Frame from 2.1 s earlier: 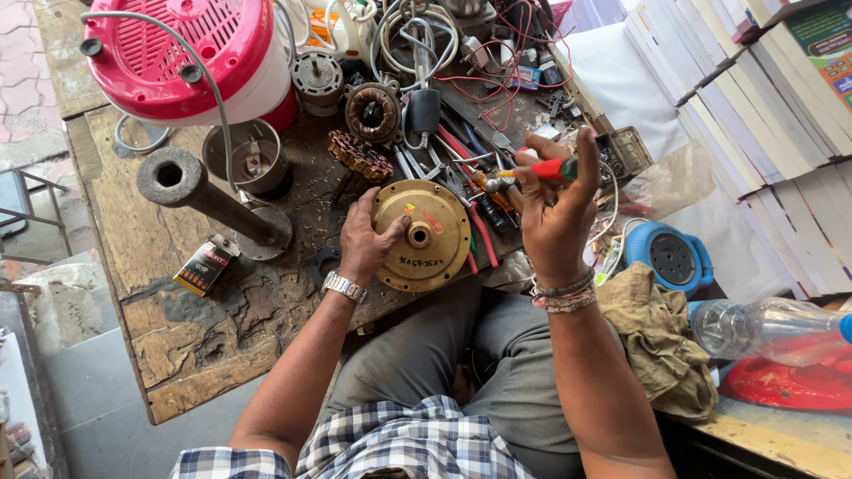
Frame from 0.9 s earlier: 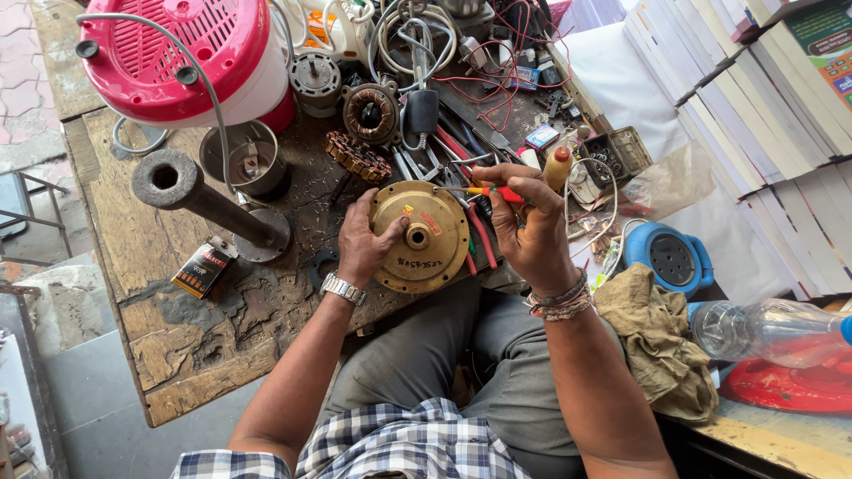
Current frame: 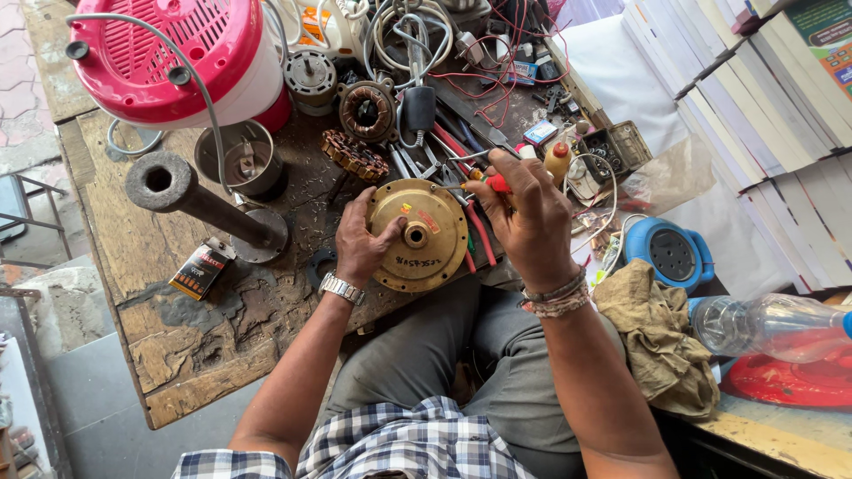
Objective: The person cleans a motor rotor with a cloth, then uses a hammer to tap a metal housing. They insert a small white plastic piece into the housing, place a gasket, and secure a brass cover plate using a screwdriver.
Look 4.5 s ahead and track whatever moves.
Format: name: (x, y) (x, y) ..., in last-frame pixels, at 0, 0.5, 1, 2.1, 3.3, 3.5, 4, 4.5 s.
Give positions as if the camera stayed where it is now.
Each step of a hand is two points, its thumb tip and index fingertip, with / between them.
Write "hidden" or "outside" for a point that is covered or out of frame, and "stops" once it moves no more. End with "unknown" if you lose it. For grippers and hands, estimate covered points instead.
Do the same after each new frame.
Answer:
red and green screwdriver: (487, 185) (493, 181) (488, 188) (483, 185) (527, 173) (527, 158) (462, 184) (460, 185)
left hand: (406, 222)/(375, 188) (406, 220)/(375, 187) (406, 223)/(375, 189) (405, 224)/(374, 189) (401, 221)/(365, 195) (401, 222)/(363, 196) (399, 222)/(363, 196) (381, 227)/(352, 202)
right hand: (474, 185)/(495, 153) (485, 183)/(512, 153) (489, 194)/(500, 177) (483, 197)/(489, 168) (550, 159)/(571, 148) (542, 160)/(561, 154) (483, 221)/(480, 210) (478, 229)/(482, 207)

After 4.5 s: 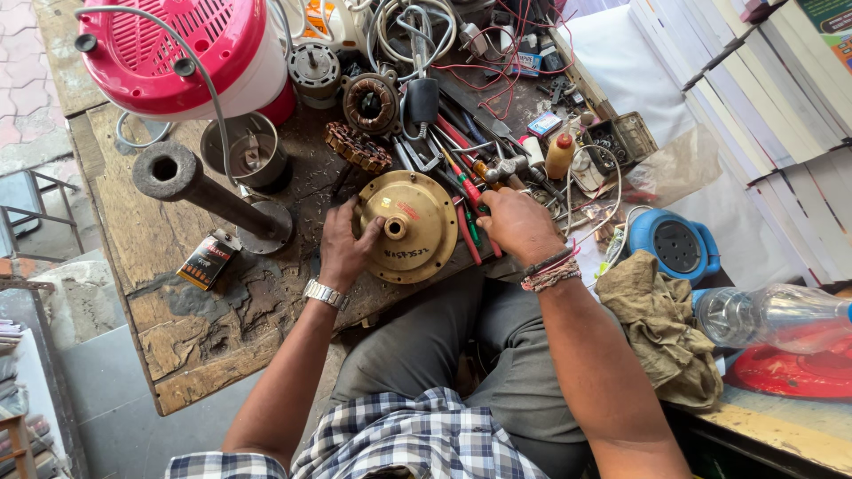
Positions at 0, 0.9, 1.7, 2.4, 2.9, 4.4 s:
black rubber ring gasket: (321, 260) (321, 260) (330, 257) (389, 226) (391, 225) (396, 233)
left hand: (383, 222)/(354, 197) (342, 271)/(321, 249) (344, 274)/(331, 264) (397, 253)/(398, 237) (393, 240)/(383, 219) (395, 270)/(384, 239)
right hand: (480, 223)/(485, 201) (474, 202)/(474, 193) (472, 208)/(473, 199) stops

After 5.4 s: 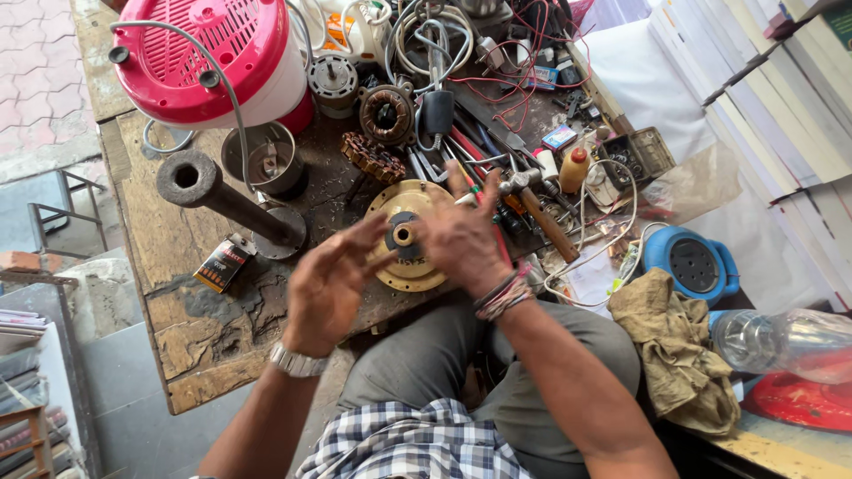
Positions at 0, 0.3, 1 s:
left hand: (341, 245)/(364, 231) (352, 263)/(340, 239) (482, 367)/(501, 335)
right hand: (413, 227)/(416, 214) (458, 234)/(443, 217) (568, 286)/(460, 273)

